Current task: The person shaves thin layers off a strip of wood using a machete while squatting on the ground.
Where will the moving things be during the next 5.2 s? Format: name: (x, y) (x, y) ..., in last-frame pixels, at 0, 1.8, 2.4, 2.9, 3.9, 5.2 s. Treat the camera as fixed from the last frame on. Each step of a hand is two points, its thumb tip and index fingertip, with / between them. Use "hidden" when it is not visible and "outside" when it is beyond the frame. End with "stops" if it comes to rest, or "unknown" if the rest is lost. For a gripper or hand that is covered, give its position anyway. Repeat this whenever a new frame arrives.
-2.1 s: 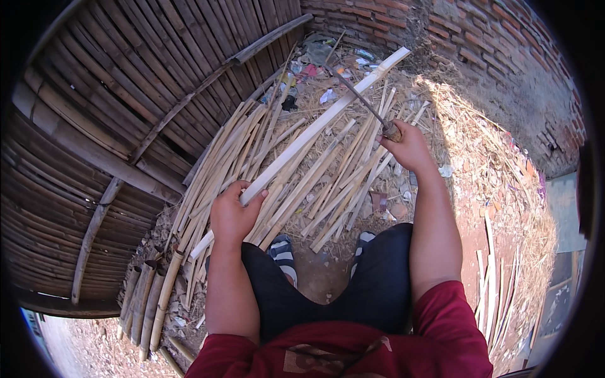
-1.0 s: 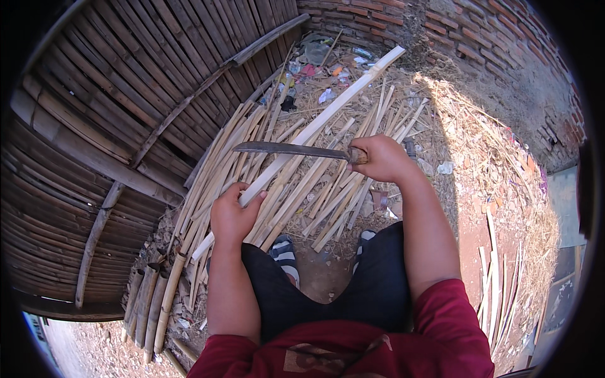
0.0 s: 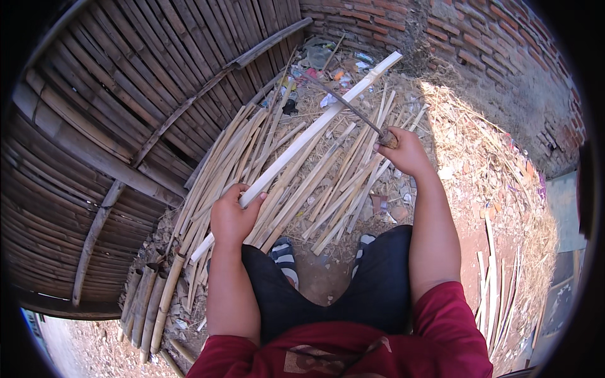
machete with wooden handle: (351, 108) (295, 155) (315, 131) (356, 105) (296, 154) (319, 124)
right hand: (373, 148)/(381, 135) (345, 179)/(345, 163) (355, 163)/(359, 147) (373, 147)/(383, 135) (347, 172)/(348, 157) (357, 157)/(364, 144)

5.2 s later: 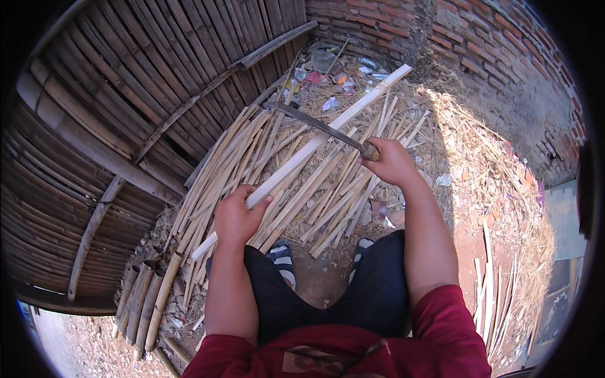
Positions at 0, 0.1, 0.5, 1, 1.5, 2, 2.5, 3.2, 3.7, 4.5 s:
machete with wooden handle: (324, 128) (303, 150) (359, 107) (299, 154) (311, 142) (360, 110) (341, 116) (340, 110) (304, 149) (295, 156)
right hand: (360, 161)/(367, 149) (349, 171)/(354, 157) (376, 150)/(383, 139) (348, 172)/(353, 157) (355, 169)/(358, 153) (374, 149)/(382, 137) (364, 155)/(370, 144) (365, 152)/(373, 140) (353, 169)/(356, 153) (344, 173)/(347, 160)

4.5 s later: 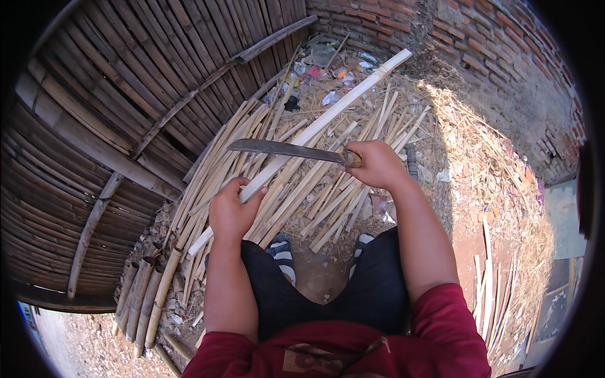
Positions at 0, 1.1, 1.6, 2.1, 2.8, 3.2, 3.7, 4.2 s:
machete with wooden handle: (296, 150) (368, 102) (347, 107) (301, 150) (313, 139) (367, 103) (353, 106) (312, 137)
right hand: (345, 168)/(348, 154) (382, 140)/(390, 132) (375, 148)/(381, 136) (354, 167)/(357, 152) (359, 162)/(364, 149) (381, 143)/(390, 133) (374, 149)/(381, 139) (357, 164)/(362, 147)

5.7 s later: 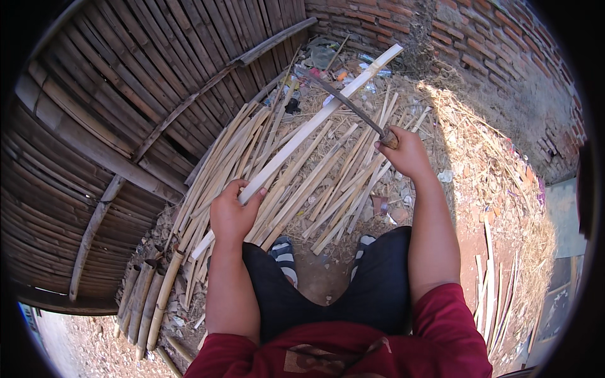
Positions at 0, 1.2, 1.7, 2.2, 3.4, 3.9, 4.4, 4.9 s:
machete with wooden handle: (351, 105) (308, 144) (324, 126) (358, 106) (343, 110) (322, 130) (314, 136) (336, 118)
right hand: (375, 147)/(383, 136) (356, 169)/(359, 150) (362, 160)/(367, 145) (377, 147)/(385, 135) (370, 150)/(378, 137) (363, 159)/(369, 144) (358, 166)/(362, 148) (368, 156)/(374, 140)

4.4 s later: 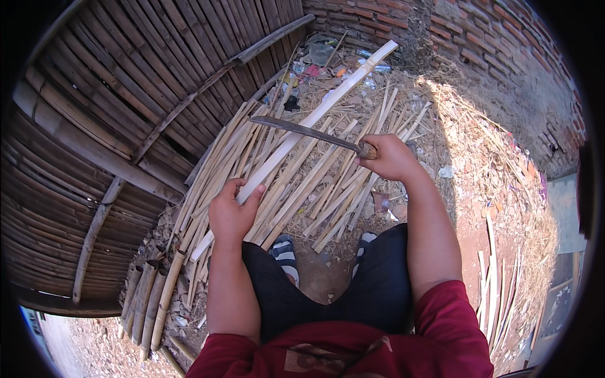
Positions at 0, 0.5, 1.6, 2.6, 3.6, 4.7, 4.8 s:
machete with wooden handle: (314, 133) (336, 114) (346, 108) (321, 134) (346, 107) (338, 114) (348, 105)
right hand: (358, 162)/(362, 144) (368, 152)/(375, 136) (374, 147)/(381, 133) (365, 162)/(368, 143) (372, 149)/(379, 135) (370, 151)/(376, 136) (375, 146)/(383, 133)

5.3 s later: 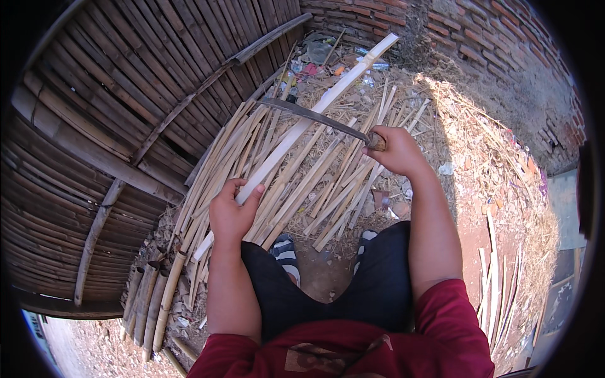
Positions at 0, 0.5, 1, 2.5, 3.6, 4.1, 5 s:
machete with wooden handle: (323, 119) (314, 132) (316, 128) (308, 136) (329, 114) (347, 102) (318, 125)

